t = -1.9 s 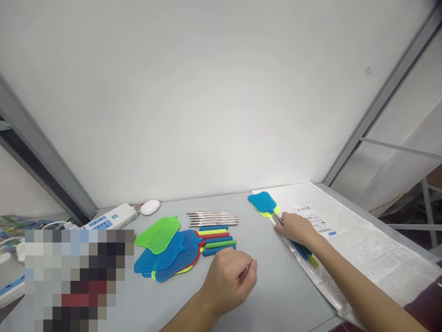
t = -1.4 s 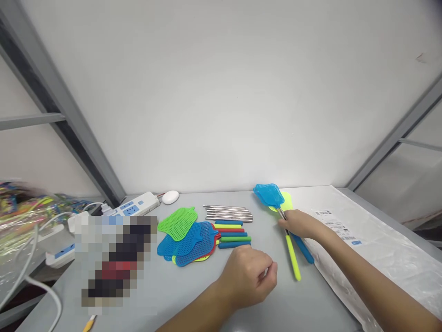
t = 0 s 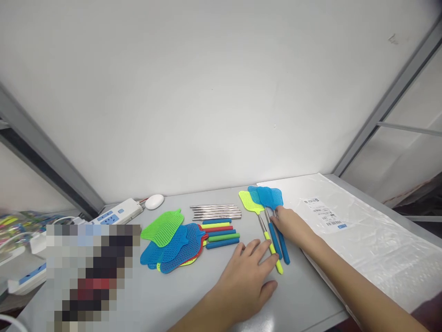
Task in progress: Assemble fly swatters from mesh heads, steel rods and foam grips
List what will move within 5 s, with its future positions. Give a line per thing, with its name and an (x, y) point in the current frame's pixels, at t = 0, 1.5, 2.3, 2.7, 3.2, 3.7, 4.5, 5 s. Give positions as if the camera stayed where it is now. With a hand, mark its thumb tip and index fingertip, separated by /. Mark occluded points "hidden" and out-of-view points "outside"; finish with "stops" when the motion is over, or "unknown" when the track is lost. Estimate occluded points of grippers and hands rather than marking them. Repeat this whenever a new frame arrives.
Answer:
yellow-green fly swatter: (264, 227) (242, 211) stops
blue foam grip: (222, 243) (222, 243) (222, 243) (222, 243) (222, 243) (222, 243) (222, 243) (232, 260)
smartphone: (98, 279) (98, 279) (98, 279) (98, 279) (107, 271) (79, 296) (99, 275) (99, 275)
left hand: (278, 284)/(281, 257) (269, 273)/(268, 252) (194, 231)/(188, 219) (174, 217)/(171, 205) (113, 295)/(101, 245) (142, 258)/(142, 226) (225, 257)/(223, 247) (236, 269)/(233, 255)
right hand: (275, 215)/(278, 217) (262, 234)/(260, 219) (216, 209)/(218, 211) (214, 212)/(217, 212) (217, 218)/(219, 218) (219, 212)/(220, 211) unknown

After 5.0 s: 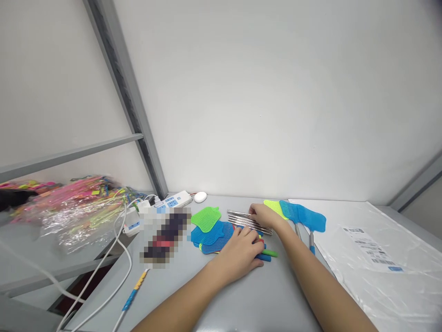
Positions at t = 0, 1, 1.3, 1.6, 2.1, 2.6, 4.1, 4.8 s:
steel rod: hidden (308, 230) (308, 230) (301, 229) (295, 235) (287, 238) (246, 256) (246, 258)
blue foam grip: (260, 257) (268, 255) (269, 254) (265, 250) (258, 248) (245, 242) hidden hidden
blue mesh swatter head: (218, 239) (218, 239) (218, 239) (218, 239) (218, 239) (218, 239) (228, 237) (227, 238)
left hand: (264, 265)/(262, 252) (274, 255)/(274, 257) (272, 255)/(274, 258) (270, 252)/(275, 251) (268, 249)/(271, 243) (218, 205)/(241, 209) (229, 207)/(238, 220) (226, 202)/(249, 221)

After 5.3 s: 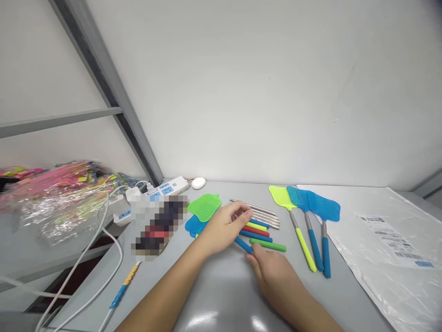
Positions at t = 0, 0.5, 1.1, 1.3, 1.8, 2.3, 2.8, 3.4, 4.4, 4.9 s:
steel rod: hidden hidden hidden hidden (266, 243) (202, 238) (181, 240) (235, 190) (293, 235) (285, 223)
blue foam grip: hidden hidden hidden hidden hidden (195, 302) (188, 293) (234, 237) (265, 270) (267, 255)
blue mesh swatter head: (233, 238) (240, 216) (241, 222) (242, 222) (227, 225) (215, 233) (217, 234) (275, 200) (305, 186) (303, 189)
left hand: (252, 211)/(254, 216) (240, 211)/(247, 221) (236, 210)/(233, 225) (233, 208)/(229, 222) (227, 216)/(229, 224) (205, 245)/(215, 256) (183, 239)/(195, 247) (236, 190)/(244, 199) (289, 229)/(313, 270) (283, 218)/(294, 240)
right hand: (250, 253)/(254, 264) (261, 247)/(259, 256) (258, 249)/(263, 262) (260, 244)/(265, 255) (276, 248)/(271, 245) (230, 228)/(222, 221) (215, 253)/(211, 242) (293, 199)/(289, 201) (304, 191)/(306, 203) (300, 196)/(308, 212)

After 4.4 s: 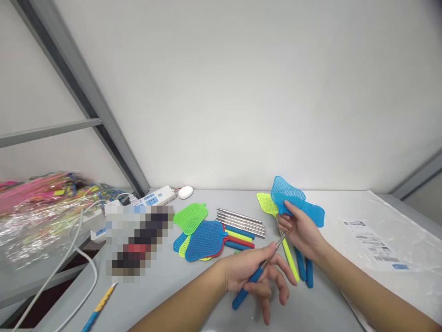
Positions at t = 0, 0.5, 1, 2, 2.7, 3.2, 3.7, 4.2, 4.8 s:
steel rod: (276, 247) (269, 235) (270, 237) (273, 240) (267, 247) (265, 247) (275, 257) (272, 247) (270, 248)
blue foam grip: (247, 288) (249, 271) (250, 272) (253, 285) (252, 283) (250, 283) (250, 291) (256, 284) (254, 284)
blue mesh swatter head: (287, 196) (285, 199) (288, 199) (288, 201) (283, 208) (283, 206) (306, 190) (289, 204) (286, 207)
left hand: (273, 241)/(293, 285) (267, 229)/(277, 253) (270, 231)/(275, 254) (274, 231)/(272, 255) (273, 236)/(279, 250) (271, 231)/(275, 248) (282, 246)/(284, 264) (277, 235)/(287, 254) (276, 234)/(280, 251)
right hand: (286, 201)/(289, 213) (283, 206)/(292, 223) (285, 209)/(291, 230) (282, 215)/(296, 230) (276, 223)/(288, 236) (277, 219)/(280, 231) (299, 196)/(301, 209) (283, 216)/(287, 232) (281, 221)/(285, 236)

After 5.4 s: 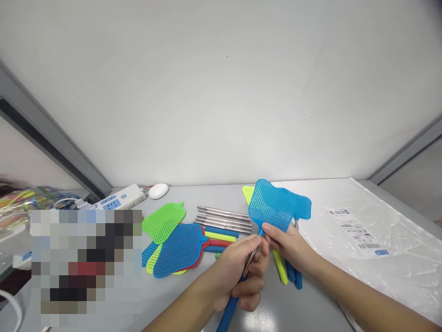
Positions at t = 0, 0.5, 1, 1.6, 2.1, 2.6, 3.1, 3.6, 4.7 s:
steel rod: (252, 256) (263, 245) (259, 243) (257, 256) (260, 253) (260, 241) (236, 224) (257, 241) (263, 241)
blue foam grip: (231, 307) (248, 297) (243, 292) (236, 305) (236, 304) (234, 301) (236, 286) (237, 310) (236, 314)
blue mesh swatter head: (271, 206) (277, 198) (277, 198) (282, 203) (287, 201) (293, 195) (268, 220) (289, 191) (278, 203)
left hand: (260, 237)/(266, 254) (263, 241)/(276, 262) (263, 239)/(276, 254) (264, 238)/(270, 264) (265, 237)/(268, 264) (261, 236)/(263, 263) (258, 225)/(254, 227) (261, 233)/(272, 236) (266, 237)/(273, 254)
right hand: (264, 223)/(269, 249) (273, 210)/(283, 233) (264, 220)/(274, 237) (265, 229)/(271, 234) (266, 226)/(272, 227) (273, 221)/(274, 235) (263, 249)/(262, 271) (282, 203)/(290, 220) (270, 216)/(277, 231)

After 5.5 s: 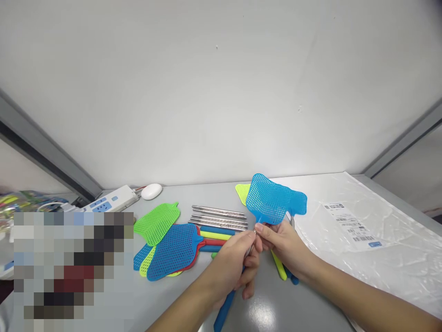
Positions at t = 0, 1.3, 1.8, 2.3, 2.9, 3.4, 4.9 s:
steel rod: (249, 249) (252, 251) (255, 237) (255, 238) (256, 241) (266, 229) (262, 234)
blue foam grip: (227, 305) (227, 303) (226, 319) (221, 317) (227, 299) (221, 303) (213, 310)
blue mesh swatter head: (268, 199) (278, 202) (273, 192) (274, 195) (279, 191) (301, 171) (295, 181)
left hand: (255, 232)/(262, 249) (258, 234)/(258, 255) (263, 238)/(267, 251) (265, 237)/(265, 255) (258, 231)/(260, 257) (259, 233)/(256, 259) (255, 240)/(252, 262)
right hand: (256, 225)/(262, 243) (259, 225)/(274, 244) (257, 228)/(262, 238) (260, 224)/(256, 235) (256, 228)/(250, 236) (282, 197)/(274, 206) (275, 206)/(268, 218)

